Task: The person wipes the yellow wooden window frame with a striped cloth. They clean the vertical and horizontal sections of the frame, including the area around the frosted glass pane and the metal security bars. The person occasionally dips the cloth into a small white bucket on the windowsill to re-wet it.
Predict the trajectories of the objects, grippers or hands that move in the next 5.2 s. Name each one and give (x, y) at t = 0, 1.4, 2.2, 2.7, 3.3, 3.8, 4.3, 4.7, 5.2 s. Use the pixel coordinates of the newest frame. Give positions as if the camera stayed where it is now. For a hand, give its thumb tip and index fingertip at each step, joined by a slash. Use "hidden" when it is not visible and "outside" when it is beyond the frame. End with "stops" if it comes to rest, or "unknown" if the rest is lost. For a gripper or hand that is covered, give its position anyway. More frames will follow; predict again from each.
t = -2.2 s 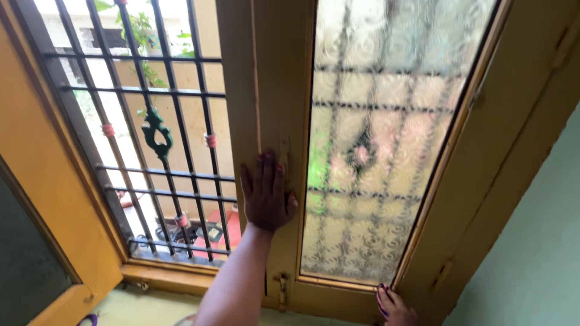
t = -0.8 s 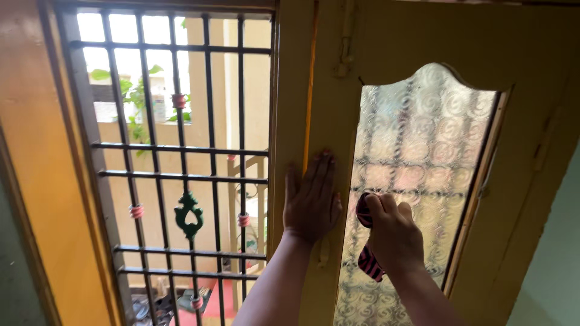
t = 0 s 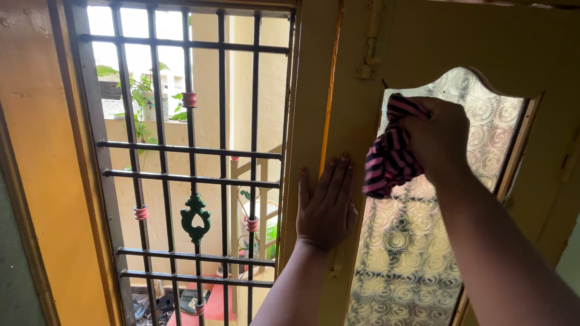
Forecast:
pink and black striped cloth: (391, 149) (449, 114) (431, 107) (425, 116) (383, 137) (382, 146) (400, 155) (396, 183) (403, 213)
right hand: (400, 119)/(398, 103) (492, 95)/(502, 92) (468, 72)/(478, 66) (445, 78)/(457, 71) (402, 97)/(411, 99) (380, 132)/(390, 100) (393, 141)/(395, 107) (391, 169)/(384, 136) (394, 186)/(386, 159)

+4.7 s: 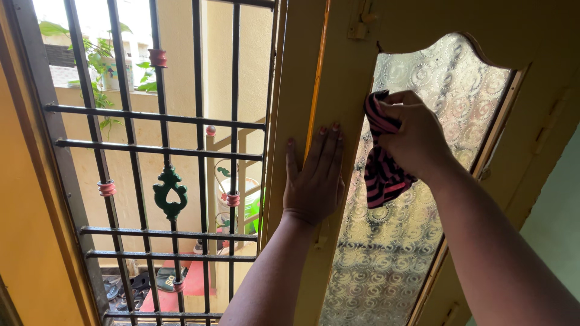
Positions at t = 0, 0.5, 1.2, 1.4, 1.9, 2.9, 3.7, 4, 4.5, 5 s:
pink and black striped cloth: (384, 154) (389, 184) (378, 129) (376, 145) (362, 183) (342, 246) (335, 266) (337, 267) (337, 267) (334, 277)
left hand: (336, 172)/(338, 136) (338, 172)/(339, 137) (338, 175)/(339, 137) (338, 173)/(340, 136) (342, 171)/(339, 138) (334, 173)/(339, 138) (339, 171)/(342, 136) (345, 173)/(345, 139) (309, 297)/(317, 230) (309, 268)/(318, 238)
right hand: (381, 140)/(375, 106) (382, 157)/(375, 130) (385, 121)/(370, 89) (382, 138)/(369, 107) (367, 182)/(358, 153) (348, 247)/(343, 224) (340, 269)/(338, 246) (336, 267)/(341, 248) (339, 265)/(340, 246) (335, 275)/(338, 259)

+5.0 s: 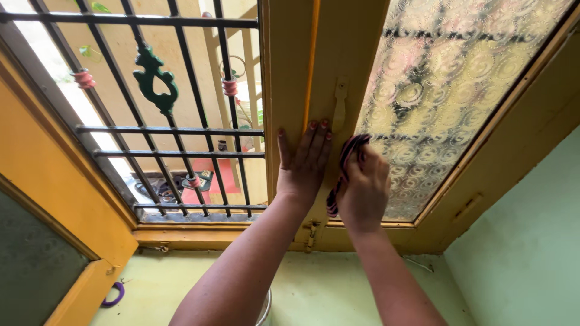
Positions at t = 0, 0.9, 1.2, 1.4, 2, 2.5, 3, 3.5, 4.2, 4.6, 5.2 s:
pink and black striped cloth: (344, 172) (337, 191) (335, 197) (333, 203) (325, 238) (335, 200) (343, 179) (334, 194) (329, 226) (331, 233) (386, 255)
right hand: (345, 171)/(349, 154) (336, 195)/(344, 176) (333, 203)/(341, 186) (332, 209)/(338, 192) (328, 245)/(329, 225) (345, 190)/(343, 168) (346, 183)/(349, 157) (335, 198)/(343, 176) (329, 231)/(333, 212) (335, 247)/(333, 227) (391, 247)/(393, 231)

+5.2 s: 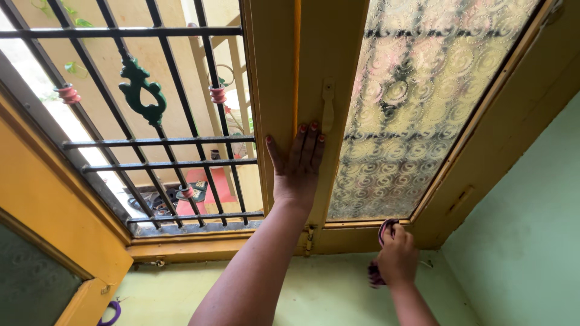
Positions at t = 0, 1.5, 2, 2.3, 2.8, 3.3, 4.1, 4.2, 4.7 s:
pink and black striped cloth: (381, 254) outside outside outside outside hidden hidden hidden hidden
yellow window shutter with frosted glass: (419, 81) (419, 81) (432, 76) (473, 75) (504, 98) outside outside outside outside
left hand: (310, 169)/(318, 136) (336, 170)/(318, 129) (347, 154)/(317, 119) (362, 179)/(338, 146) (387, 201)/(349, 169) (516, 298)/(488, 248) outside/(576, 286) outside outside
right hand: (385, 245)/(386, 229) outside/(448, 308) outside outside outside unknown

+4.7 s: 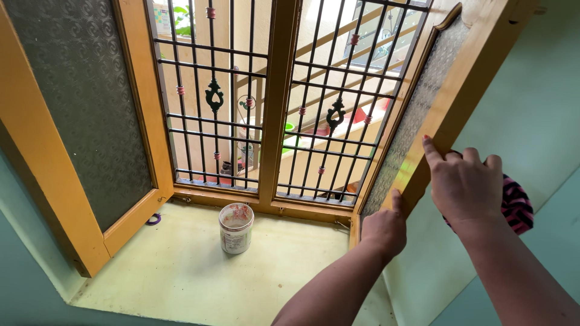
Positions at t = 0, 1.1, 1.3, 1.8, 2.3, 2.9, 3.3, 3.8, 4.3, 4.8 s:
pink and black striped cloth: (512, 205) (571, 221) (575, 222) (436, 257) (344, 280) (208, 268) (209, 280) (220, 290) (222, 297) (258, 317)
yellow window shutter with frosted glass: (426, 122) (468, 138) (475, 134) (443, 134) (152, 164) stops
yellow window shutter with frosted glass: (86, 113) (86, 113) (86, 113) (86, 113) (86, 113) (59, 110) (6, 122) (20, 151) (68, 146) (103, 144)
small white bucket: (237, 228) (237, 228) (237, 228) (237, 228) (237, 228) (245, 239) (239, 243) (229, 244) (212, 249) (237, 259)
left hand: (395, 224)/(391, 188) (432, 242)/(431, 199) (432, 245)/(434, 199) (383, 229)/(380, 192) (145, 167)/(116, 135) (73, 139)/(47, 106) (9, 137)/outside (43, 139)/outside (138, 152)/(105, 122) (168, 145)/(150, 117)
right hand: (447, 171)/(428, 142) (495, 184)/(480, 151) (496, 183)/(484, 150) (489, 181)/(482, 151) (356, 248)/(356, 221) (214, 251)/(223, 227) (217, 257)/(231, 232) (224, 263)/(233, 251) (223, 267)/(235, 260) (262, 285)/(275, 279)

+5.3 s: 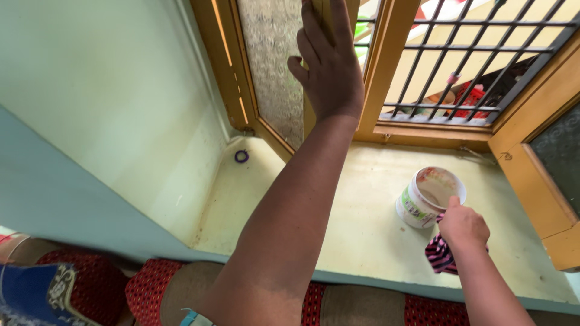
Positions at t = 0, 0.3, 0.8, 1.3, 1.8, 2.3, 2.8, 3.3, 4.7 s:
pink and black striped cloth: (441, 252) (413, 225) (387, 168) (329, 181) (311, 176) (330, 194) (356, 213) (415, 245) (451, 254)
yellow window shutter with frosted glass: (281, 63) (281, 41) outside stops
small white bucket: (430, 197) (430, 220) stops
left hand: (334, 43)/outside (344, 43)/outside (390, 158)/(380, 147) (320, 148)/(323, 150) (308, 160)/(325, 169) (294, 160)/(313, 174) (324, 157)/(322, 169) (396, 209)/(383, 172) (423, 210)/(429, 207)
right hand: (450, 215)/(454, 206) (420, 197)/(428, 189) (417, 141)/(409, 132) (350, 163)/(341, 152) (325, 189)/(325, 164) (363, 197)/(365, 192) (432, 204)/(431, 206) (487, 184)/(482, 184) (488, 255)/(484, 218)

